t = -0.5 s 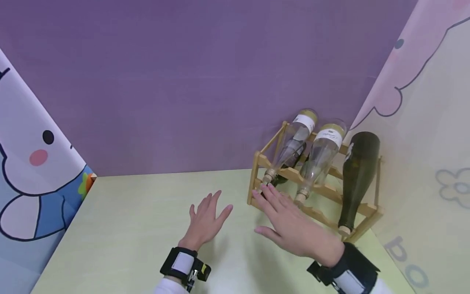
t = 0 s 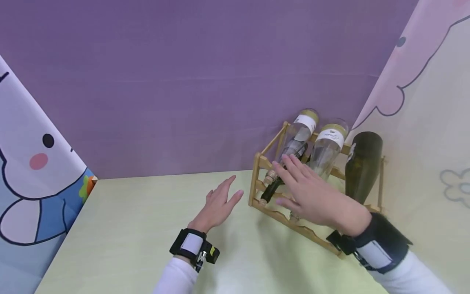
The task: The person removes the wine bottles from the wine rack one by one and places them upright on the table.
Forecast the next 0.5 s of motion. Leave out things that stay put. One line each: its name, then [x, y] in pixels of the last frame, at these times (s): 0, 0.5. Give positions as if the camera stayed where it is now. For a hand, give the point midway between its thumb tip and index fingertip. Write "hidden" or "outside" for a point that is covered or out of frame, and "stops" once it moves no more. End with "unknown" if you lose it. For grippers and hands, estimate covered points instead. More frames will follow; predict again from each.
left hand: [237, 181] [246, 168]
right hand: [270, 178] [286, 148]

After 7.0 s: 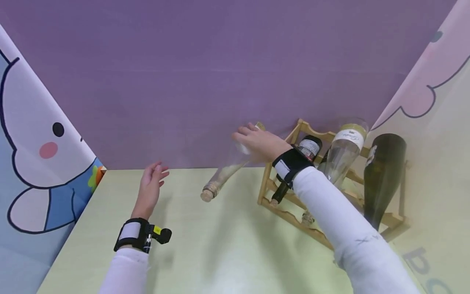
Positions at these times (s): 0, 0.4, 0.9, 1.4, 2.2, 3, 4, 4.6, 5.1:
clear corked wine bottle with white and gold label: [236, 159] [223, 172] [213, 181] [212, 184] [204, 183] [204, 181] [186, 184] [178, 186] [172, 187]
left hand: [163, 162] [160, 164] [155, 168] [142, 173] [175, 166] [181, 165] [168, 155] [163, 153] [159, 153]
right hand: [235, 150] [228, 164] [222, 177] [223, 181] [221, 185] [216, 182] [229, 179] [236, 180] [248, 180]

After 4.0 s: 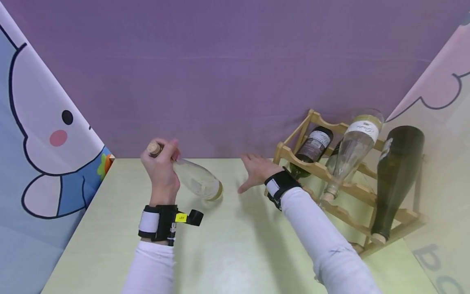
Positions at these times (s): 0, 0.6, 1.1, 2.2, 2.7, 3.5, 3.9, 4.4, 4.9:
clear corked wine bottle with white and gold label: [193, 176] [186, 177] [180, 178] [153, 180] [146, 176] [138, 171] [130, 170] stops
left hand: [175, 146] [170, 144] [166, 143] [142, 139] [140, 136] [124, 124] [115, 123] [118, 122] [120, 123]
right hand: [236, 171] [243, 172] [255, 172] [253, 175] [254, 175] [254, 175] [254, 175] [254, 175] [245, 168]

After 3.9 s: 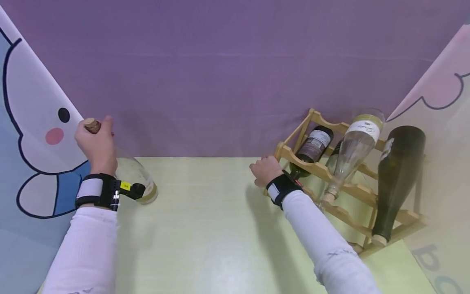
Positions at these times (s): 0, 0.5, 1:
right hand: [254, 174] [254, 175] [245, 168]

